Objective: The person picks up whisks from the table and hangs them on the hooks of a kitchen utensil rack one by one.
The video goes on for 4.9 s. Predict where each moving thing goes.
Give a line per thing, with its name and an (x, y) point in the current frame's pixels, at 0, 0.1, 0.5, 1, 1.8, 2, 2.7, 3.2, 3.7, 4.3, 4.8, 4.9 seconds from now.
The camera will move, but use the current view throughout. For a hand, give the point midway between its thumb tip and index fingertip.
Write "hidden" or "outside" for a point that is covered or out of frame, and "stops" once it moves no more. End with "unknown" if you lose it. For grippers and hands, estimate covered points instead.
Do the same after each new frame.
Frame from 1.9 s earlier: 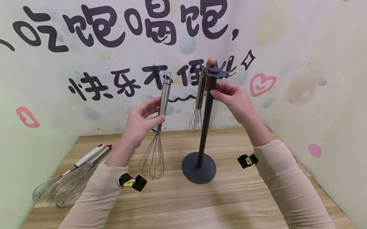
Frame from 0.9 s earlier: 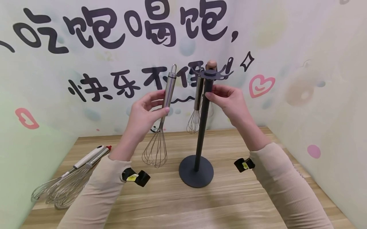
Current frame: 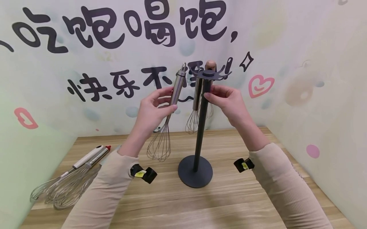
all-steel whisk with hanging loop: (170, 114) (170, 114) (171, 114) (173, 116) (174, 116) (174, 117) (181, 119) (191, 115) stops
left hand: (175, 97) (176, 97) (177, 96) (181, 97) (181, 101) (182, 102) (184, 107) (182, 110) (171, 114) (147, 122) (137, 133) (135, 137)

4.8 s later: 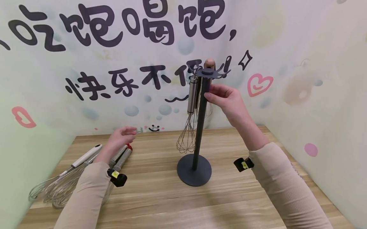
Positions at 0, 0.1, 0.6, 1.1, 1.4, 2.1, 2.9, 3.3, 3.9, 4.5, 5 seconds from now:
steel whisk with red cap: (115, 170) (115, 170) (115, 170) (115, 170) (116, 170) (118, 170) (120, 170) (120, 170) (122, 165) (125, 157) (129, 149)
left hand: (136, 132) (134, 136) (125, 148) (124, 153) (123, 154) (125, 156) (126, 157) (126, 157) (129, 152) (130, 141) (131, 131)
right hand: (205, 92) (205, 92) (206, 92) (205, 92) (205, 92) (204, 92) (200, 92) (198, 92) (198, 94) stops

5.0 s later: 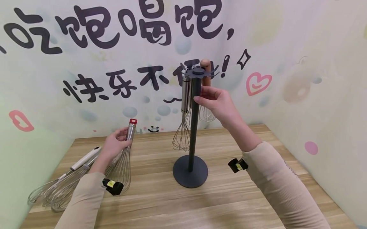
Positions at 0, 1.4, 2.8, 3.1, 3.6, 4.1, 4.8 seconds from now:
steel whisk with red cap: (127, 151) (145, 117) (159, 110) (157, 110) (157, 106) (155, 108) (152, 107)
left hand: (130, 133) (146, 95) (162, 84) (163, 84) (162, 85) stops

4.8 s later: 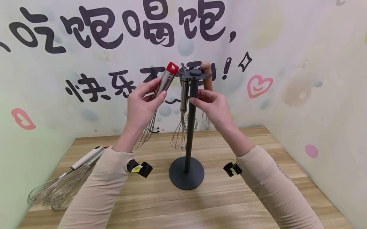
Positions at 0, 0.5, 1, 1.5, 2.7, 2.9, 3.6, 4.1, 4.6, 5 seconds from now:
steel whisk with red cap: (155, 107) (154, 107) (162, 108) (169, 110) (173, 111) stops
left hand: (163, 85) (164, 86) (169, 89) (171, 91) (171, 95) (168, 94) (151, 99) (140, 110) (131, 119) (124, 127)

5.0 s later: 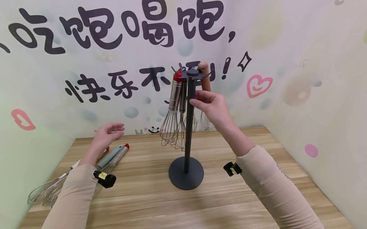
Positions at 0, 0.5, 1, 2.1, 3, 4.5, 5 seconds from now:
steel whisk with red cap: (108, 169) (108, 169) (108, 169) (110, 167) (110, 167) (118, 157) (118, 150)
left hand: (124, 128) (120, 138) (115, 151) (116, 158) (115, 158) (122, 146) (121, 138)

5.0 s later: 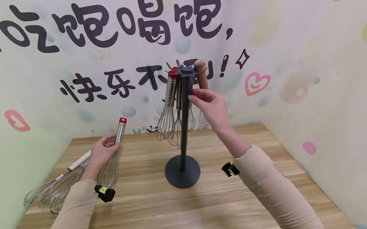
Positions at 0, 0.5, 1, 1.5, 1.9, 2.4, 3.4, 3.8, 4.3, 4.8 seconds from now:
steel whisk with red cap: (115, 150) (115, 142) (123, 134) (131, 129) (139, 126) (142, 120) (150, 116) (148, 114) (147, 114) (151, 116)
left hand: (118, 138) (116, 129) (123, 120) (133, 117) (141, 115) (144, 110) (150, 105) (149, 101) (150, 101) (156, 102)
right hand: (189, 94) (203, 81) (206, 70) (202, 68) (200, 68) stops

